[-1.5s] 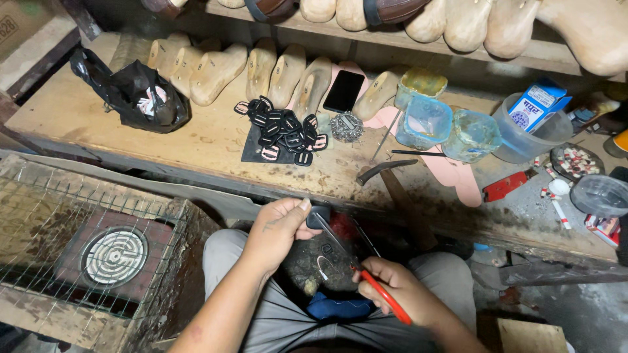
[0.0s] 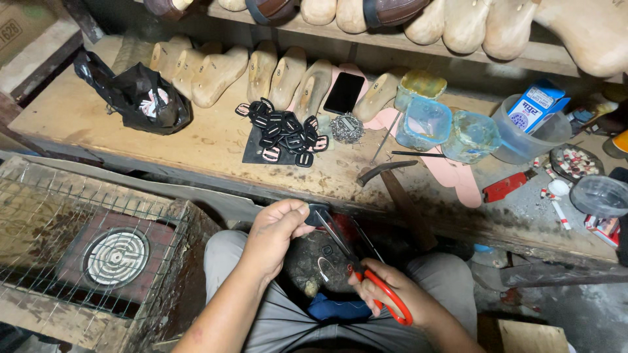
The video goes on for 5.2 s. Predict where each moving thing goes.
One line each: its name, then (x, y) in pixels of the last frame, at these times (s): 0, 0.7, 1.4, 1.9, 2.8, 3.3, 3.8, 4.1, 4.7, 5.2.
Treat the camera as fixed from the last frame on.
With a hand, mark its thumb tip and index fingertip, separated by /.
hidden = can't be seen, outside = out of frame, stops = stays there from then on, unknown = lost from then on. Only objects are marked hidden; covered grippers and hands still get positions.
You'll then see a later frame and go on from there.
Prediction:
red-handled scissors: (357, 267) (354, 265) (356, 270) (353, 269) (355, 272) (398, 234) (433, 190) stops
small black leather-covered buckle: (317, 216) (318, 212) (308, 205) (317, 211) (315, 220) (294, 215) (301, 202) (322, 179) (330, 174) (331, 174)
left hand: (303, 208)/(311, 211) (305, 208)/(316, 213) (302, 210)/(302, 200) (304, 212)/(309, 209) (304, 207)/(313, 219) (286, 210)/(291, 209) (298, 201)/(300, 194) (317, 184)/(316, 169) (320, 173)/(324, 166) (321, 176)/(324, 170)
right hand: (362, 283)/(353, 283) (359, 278)/(352, 282) (354, 288)/(349, 285) (357, 287)/(347, 284) (350, 288)/(362, 290) (397, 249)/(414, 238) (440, 204)/(439, 192) (390, 193)/(395, 183) (340, 178)/(340, 164) (340, 177)/(343, 161)

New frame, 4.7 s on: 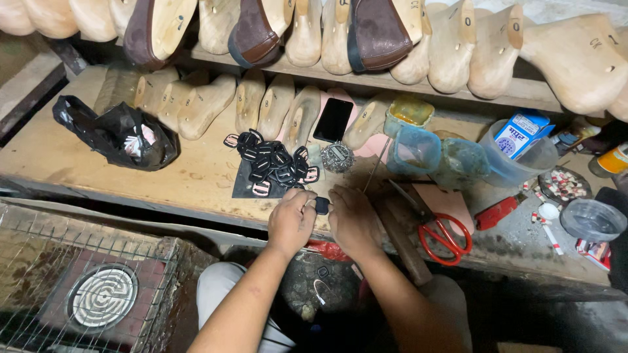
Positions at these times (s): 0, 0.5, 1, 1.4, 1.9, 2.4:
left hand: (311, 205)/(315, 197) (312, 207)/(315, 201) (315, 213)/(322, 189) (321, 210)/(322, 182) stops
right hand: (331, 208)/(331, 193) (331, 207)/(334, 190) (327, 204)/(338, 177) stops

